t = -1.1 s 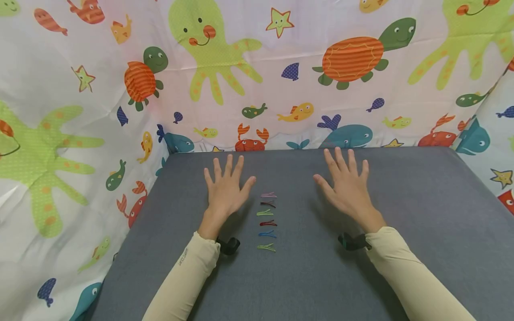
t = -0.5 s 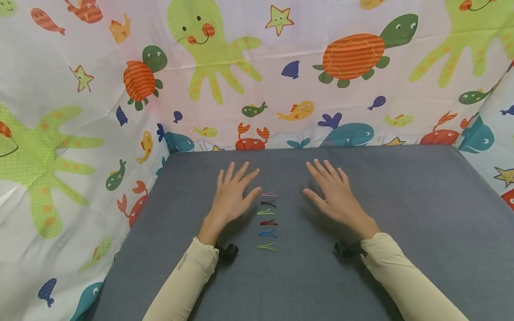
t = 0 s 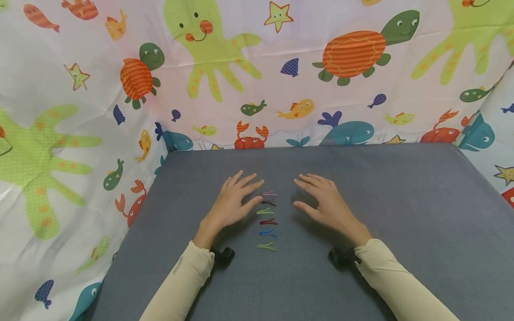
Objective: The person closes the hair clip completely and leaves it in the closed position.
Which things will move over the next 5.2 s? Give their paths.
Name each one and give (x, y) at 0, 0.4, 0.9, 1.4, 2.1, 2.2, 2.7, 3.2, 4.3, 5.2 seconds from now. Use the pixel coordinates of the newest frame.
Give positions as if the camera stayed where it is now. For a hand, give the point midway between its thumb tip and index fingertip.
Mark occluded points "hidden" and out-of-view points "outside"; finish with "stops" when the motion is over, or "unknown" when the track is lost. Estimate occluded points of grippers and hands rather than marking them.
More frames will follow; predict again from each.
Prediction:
light green snap hair clip: (267, 246) (267, 246) (267, 246) (267, 246) (266, 247) (266, 247) (267, 246) (269, 241) (274, 221) (274, 222)
left hand: (265, 189) (265, 202) (265, 222) (262, 241) (263, 248) (264, 248) (264, 248) (266, 243) (272, 223) (274, 224)
right hand: (295, 192) (287, 207) (281, 230) (278, 246) (275, 250) (275, 251) (276, 251) (276, 244) (277, 223) (278, 224)

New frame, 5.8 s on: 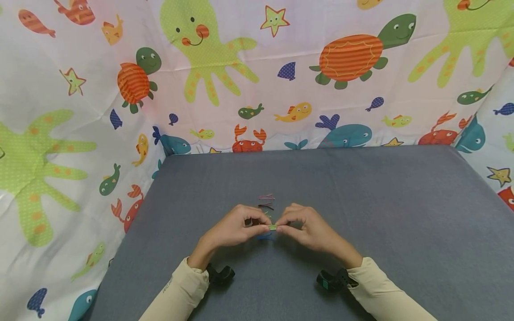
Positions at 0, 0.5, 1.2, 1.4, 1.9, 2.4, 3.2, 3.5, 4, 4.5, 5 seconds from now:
light green snap hair clip: (273, 227) (273, 230) (273, 231) (273, 232) (275, 225) (276, 219) (277, 217) (279, 215) (284, 212) (288, 208) (290, 207)
left hand: (272, 229) (273, 230) (272, 232) (273, 232) (275, 226) (276, 221) (275, 218) (278, 217) (284, 213) (287, 209) (289, 208)
right hand: (277, 229) (277, 231) (277, 232) (277, 234) (280, 228) (282, 223) (285, 217) (286, 216) (291, 213) (295, 209) (296, 207)

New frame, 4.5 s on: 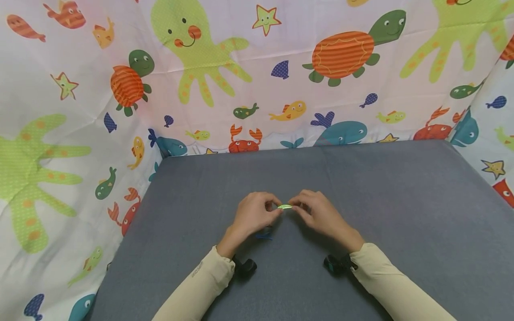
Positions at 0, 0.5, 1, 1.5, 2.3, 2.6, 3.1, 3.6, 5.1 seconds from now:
left hand: (284, 208) (287, 206) (287, 204) (287, 203) (287, 202) (287, 202) (287, 202) (288, 202) (280, 196)

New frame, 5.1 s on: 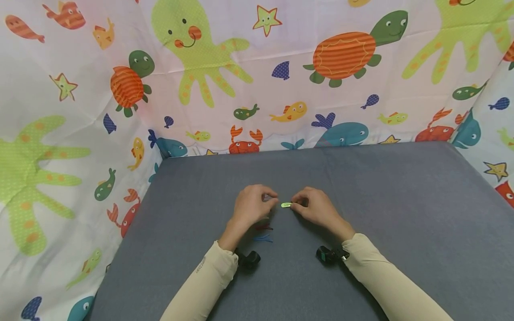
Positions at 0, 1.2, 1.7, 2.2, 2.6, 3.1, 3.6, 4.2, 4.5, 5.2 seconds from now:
blue snap hair clip: (263, 239) (263, 239) (263, 239) (263, 239) (263, 239) (262, 239) (262, 238) (265, 234) (269, 230) (274, 219)
left hand: (280, 197) (262, 217) (260, 225) (259, 234) (259, 238) (258, 239) (259, 240) (261, 236) (265, 233) (270, 222)
right hand: (292, 204) (291, 205) (283, 214) (275, 230) (273, 239) (271, 242) (271, 242) (273, 236) (276, 229) (281, 222)

